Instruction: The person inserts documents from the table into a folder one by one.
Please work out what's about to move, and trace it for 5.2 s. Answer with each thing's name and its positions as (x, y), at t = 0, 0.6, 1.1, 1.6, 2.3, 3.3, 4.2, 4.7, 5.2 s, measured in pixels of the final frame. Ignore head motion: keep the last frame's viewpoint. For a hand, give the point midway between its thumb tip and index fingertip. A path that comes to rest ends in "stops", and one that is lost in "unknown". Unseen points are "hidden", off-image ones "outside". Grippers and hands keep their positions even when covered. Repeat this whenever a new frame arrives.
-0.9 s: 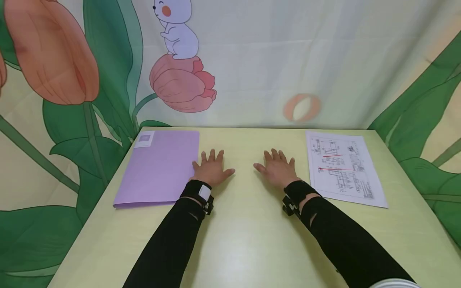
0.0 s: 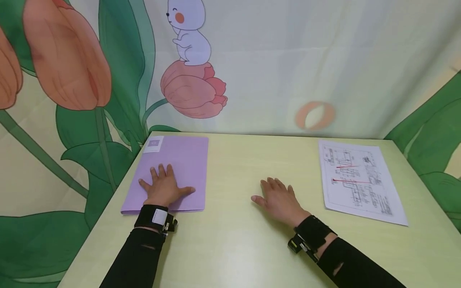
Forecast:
purple folder: (169, 172) (183, 177) (218, 181) (248, 185) (254, 182) (263, 184) (260, 182) (258, 182) (234, 182)
left hand: (184, 175) (195, 184) (225, 190) (252, 197) (232, 184) (237, 189) (273, 193) (249, 171) (179, 163)
right hand: (257, 188) (259, 188) (264, 188) (269, 190) (281, 192) (296, 180) (292, 167) (264, 184) (269, 187)

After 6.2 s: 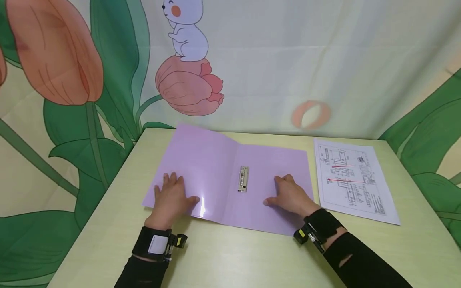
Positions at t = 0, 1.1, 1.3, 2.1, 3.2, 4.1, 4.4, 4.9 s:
purple folder: (232, 182) (230, 193) (231, 192) hidden hidden (232, 193) (232, 193) hidden
left hand: (190, 186) (229, 196) (234, 193) unknown
right hand: (268, 188) (263, 195) (255, 191) (243, 188) (242, 187) (236, 178) (238, 181) (243, 173)

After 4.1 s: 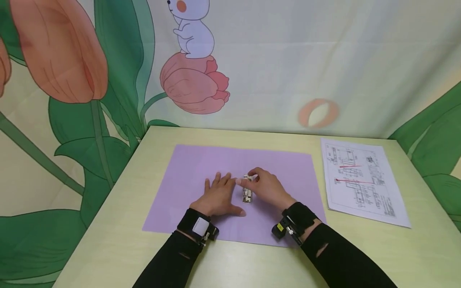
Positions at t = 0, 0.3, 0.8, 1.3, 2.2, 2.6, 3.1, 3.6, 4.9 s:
technical drawing sheet with red lines: (361, 180) (361, 180) (361, 180) (361, 180) (361, 180) (361, 180) (361, 180) (359, 178) (349, 177)
right hand: (242, 177) (243, 181) (248, 173) (253, 172) (285, 181) (320, 185) (339, 197) (350, 194) (381, 192)

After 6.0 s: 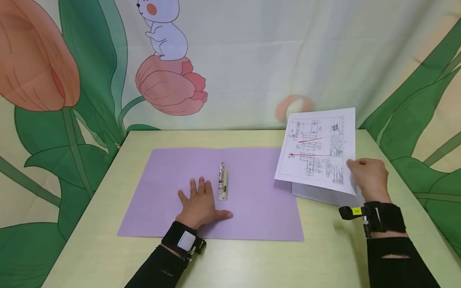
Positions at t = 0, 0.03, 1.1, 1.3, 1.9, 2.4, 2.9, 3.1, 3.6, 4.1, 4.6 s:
technical drawing sheet with red lines: (318, 150) (315, 150) (255, 177) (256, 183) (258, 182) (256, 184) stops
right hand: (345, 161) (343, 161) (284, 182) (283, 186) (285, 187) (284, 188) (282, 189) (281, 189) (281, 189) (284, 186) (285, 188)

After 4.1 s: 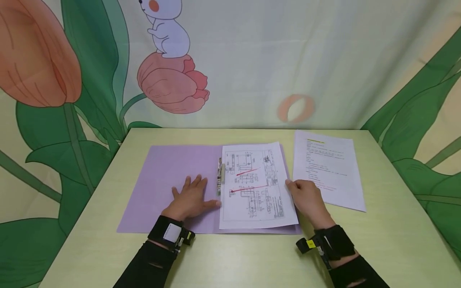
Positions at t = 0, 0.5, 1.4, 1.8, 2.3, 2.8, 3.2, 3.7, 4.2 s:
text sheet with yellow heading: (328, 169) (328, 169) (328, 169) (328, 169) (328, 169) (328, 169) (328, 167) (333, 167) (335, 156)
right hand: (284, 186) (286, 188) (287, 189) (303, 183) (338, 181) (350, 189) (350, 190) (359, 186) (361, 176)

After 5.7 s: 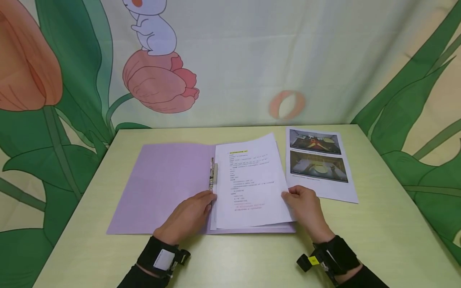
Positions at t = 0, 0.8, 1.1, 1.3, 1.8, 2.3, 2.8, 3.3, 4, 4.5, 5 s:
left hand: (213, 198) (211, 199) (211, 199) (212, 199) (212, 198) (211, 195) (214, 196) (225, 209) (229, 222) (230, 223) (227, 216)
right hand: (282, 192) (277, 193) (277, 194) (277, 195) (277, 196) (282, 200) (282, 199) (282, 196) (339, 182) (346, 181) (353, 180)

